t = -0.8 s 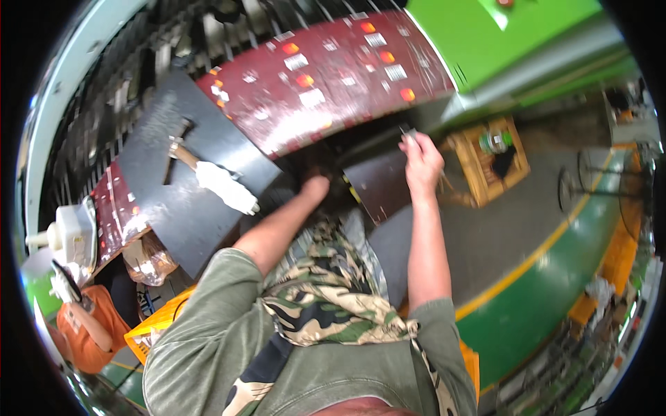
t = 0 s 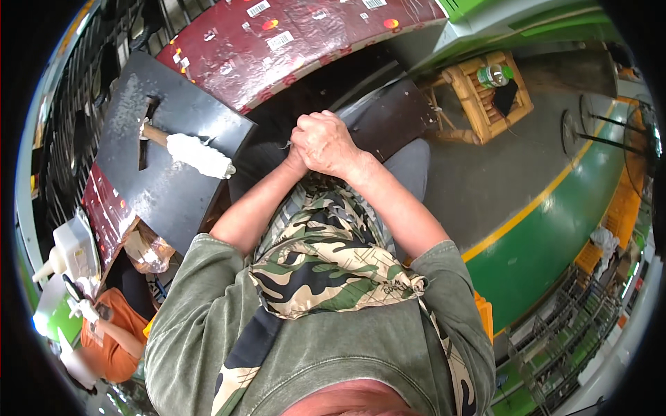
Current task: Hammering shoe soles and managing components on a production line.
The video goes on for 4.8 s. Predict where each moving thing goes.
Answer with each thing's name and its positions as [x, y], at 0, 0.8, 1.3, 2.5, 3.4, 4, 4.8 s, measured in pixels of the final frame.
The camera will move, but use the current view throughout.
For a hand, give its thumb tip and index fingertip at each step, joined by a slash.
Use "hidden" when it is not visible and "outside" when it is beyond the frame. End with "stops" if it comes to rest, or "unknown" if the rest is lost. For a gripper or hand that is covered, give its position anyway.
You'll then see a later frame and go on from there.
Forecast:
gray fabric strap: [359, 101] [367, 104] [332, 129] [352, 137] [376, 125] [367, 122] [368, 99]
left hand: [325, 130]/[331, 115] [327, 126]/[324, 119] [322, 124]/[331, 114] [326, 116]/[323, 117] [300, 97]/[311, 95] [301, 93]/[315, 92] [307, 112]/[306, 112]
right hand: [302, 124]/[301, 122] [326, 126]/[324, 122] [331, 126]/[324, 126] [354, 117]/[348, 123] [375, 107]/[364, 129] [371, 107]/[363, 122] [397, 75]/[393, 68]

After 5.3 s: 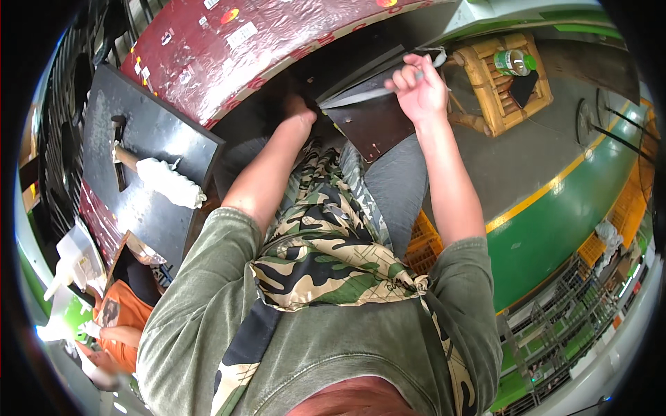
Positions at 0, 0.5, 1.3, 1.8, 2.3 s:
gray fabric strap: [364, 96] [386, 87] [306, 79] [295, 85] [318, 104]
left hand: [292, 88]/[297, 85] [300, 76]/[307, 70] [321, 105]/[319, 102] [322, 97]/[323, 97] [316, 103]/[318, 101]
right hand: [426, 53]/[405, 58] [384, 94]/[370, 125] [296, 50]/[282, 77] [312, 92]/[299, 67] [326, 101]/[323, 93]

